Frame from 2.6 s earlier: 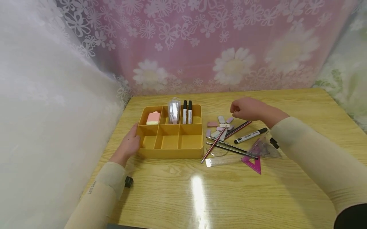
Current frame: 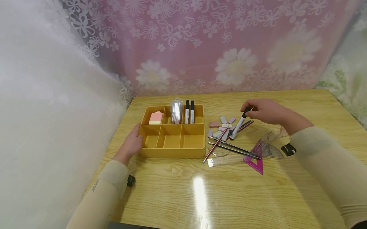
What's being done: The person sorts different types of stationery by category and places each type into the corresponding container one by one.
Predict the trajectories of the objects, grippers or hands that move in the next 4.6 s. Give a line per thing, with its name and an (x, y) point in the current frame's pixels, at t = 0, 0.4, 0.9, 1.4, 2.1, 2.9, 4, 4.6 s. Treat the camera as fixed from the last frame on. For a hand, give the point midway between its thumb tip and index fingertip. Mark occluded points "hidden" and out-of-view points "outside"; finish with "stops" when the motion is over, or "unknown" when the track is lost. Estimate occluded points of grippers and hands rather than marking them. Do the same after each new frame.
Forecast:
white marker with black cap: (240, 124) (232, 115) (211, 101) (200, 112) stops
red striped pencil: (216, 145) (216, 145) (216, 145) (216, 145) (216, 145) (216, 145) (218, 149) (225, 148)
right hand: (247, 113) (237, 104) (219, 92) (203, 100) (209, 103) (222, 128) (230, 135) (231, 134)

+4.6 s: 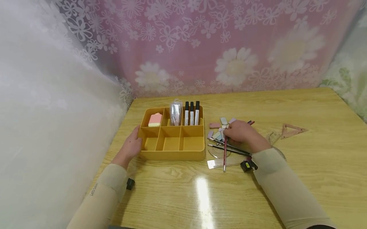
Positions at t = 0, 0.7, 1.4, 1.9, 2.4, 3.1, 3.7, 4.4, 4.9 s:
red striped pencil: (225, 150) (222, 137) (185, 116) (154, 114) (144, 130) (142, 132) stops
right hand: (231, 136) (225, 122) (189, 100) (158, 101) (147, 118) (151, 118) (175, 114) (219, 129) (238, 145)

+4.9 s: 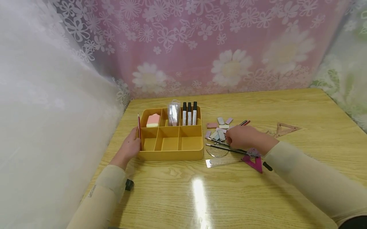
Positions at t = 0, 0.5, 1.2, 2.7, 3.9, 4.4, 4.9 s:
black striped pencil: (229, 146) (225, 139) (222, 123) (147, 124) (141, 133) stops
right hand: (235, 144) (235, 142) (224, 121) (150, 119) (150, 121) (167, 115) (201, 113)

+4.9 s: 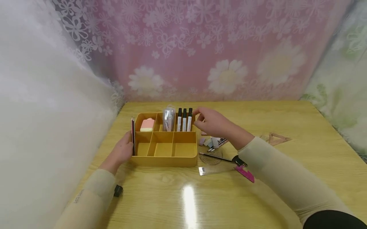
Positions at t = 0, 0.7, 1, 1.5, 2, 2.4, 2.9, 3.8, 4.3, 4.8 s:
red striped pencil: (222, 143) (222, 143) (222, 143) (225, 143) (223, 144) (228, 142) (237, 138) (229, 121) (203, 117) (172, 117)
right hand: (197, 118) (236, 125) (240, 129) (238, 137) (236, 137) (237, 134) (239, 132) (231, 116) (204, 112) (175, 112)

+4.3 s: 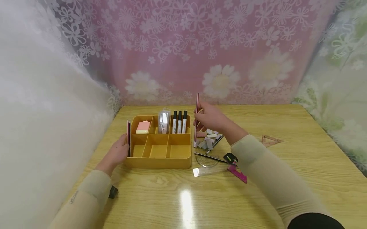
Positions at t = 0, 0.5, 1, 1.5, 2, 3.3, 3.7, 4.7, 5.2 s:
red striped pencil: (196, 118) (166, 119) (142, 124) (135, 135) (133, 138) stops
right hand: (197, 114) (169, 115) (146, 120) (141, 128) (144, 128) (220, 125) (226, 133) stops

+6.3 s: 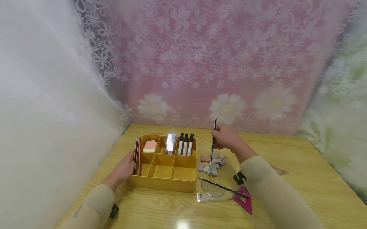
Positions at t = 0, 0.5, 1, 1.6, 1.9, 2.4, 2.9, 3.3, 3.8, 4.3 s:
black striped pencil: (213, 142) (185, 139) (166, 140) (149, 145) (146, 151) (143, 155) stops
right hand: (216, 134) (190, 131) (170, 131) (154, 138) (151, 142) (150, 148) (151, 147) (163, 146) (186, 148) (206, 159)

